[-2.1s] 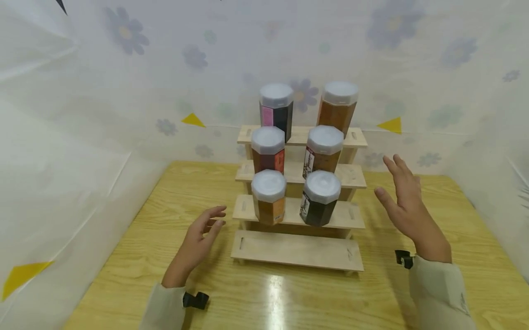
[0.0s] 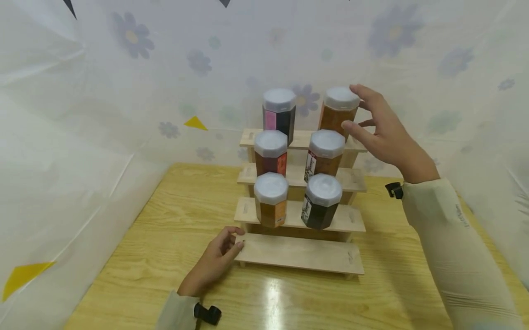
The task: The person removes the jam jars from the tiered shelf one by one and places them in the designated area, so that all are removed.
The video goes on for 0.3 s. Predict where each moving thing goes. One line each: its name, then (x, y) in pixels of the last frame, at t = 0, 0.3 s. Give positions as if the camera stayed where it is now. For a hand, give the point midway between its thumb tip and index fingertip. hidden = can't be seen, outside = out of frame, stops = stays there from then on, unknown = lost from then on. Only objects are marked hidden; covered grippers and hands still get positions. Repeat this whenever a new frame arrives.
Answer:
right hand: (350, 106) (333, 104)

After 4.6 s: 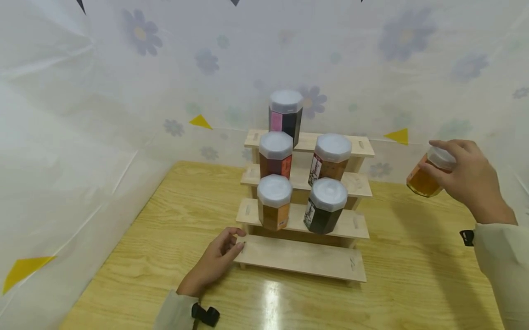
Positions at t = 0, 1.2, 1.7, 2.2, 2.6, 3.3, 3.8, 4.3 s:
amber jam jar with white lid: (430, 173) (420, 197) (418, 202) (417, 204) stops
right hand: (430, 153) (421, 182) (418, 188) (416, 190) (416, 192) (416, 193) (416, 193) (411, 176)

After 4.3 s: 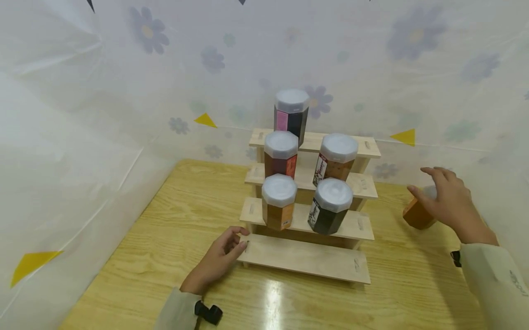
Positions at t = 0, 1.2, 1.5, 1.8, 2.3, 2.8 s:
right hand: (418, 178) (400, 134) (397, 129) (396, 122) (391, 115) (383, 110)

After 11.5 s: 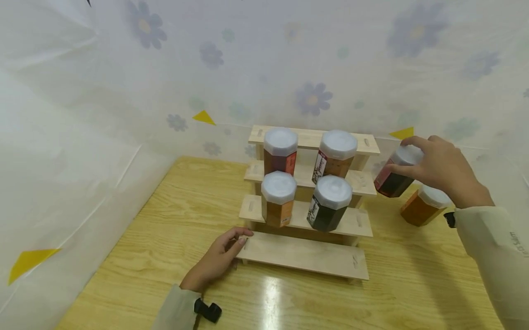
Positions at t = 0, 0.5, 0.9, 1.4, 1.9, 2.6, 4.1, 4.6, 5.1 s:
dark jam jar with pink label: (397, 172) (384, 191) (382, 196) (379, 203) stops
right hand: (398, 158) (384, 176) (384, 180) (380, 189) (378, 189) (386, 180) (365, 150) (358, 148) (336, 147)

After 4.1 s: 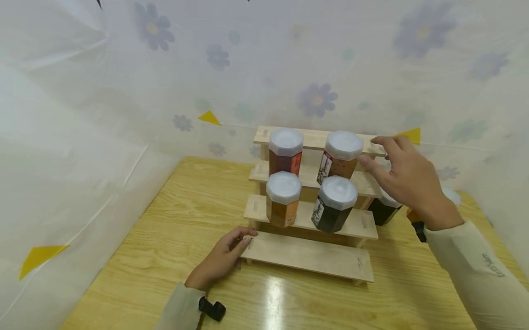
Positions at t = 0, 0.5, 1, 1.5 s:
right hand: (371, 151) (364, 149) (341, 147) (326, 152)

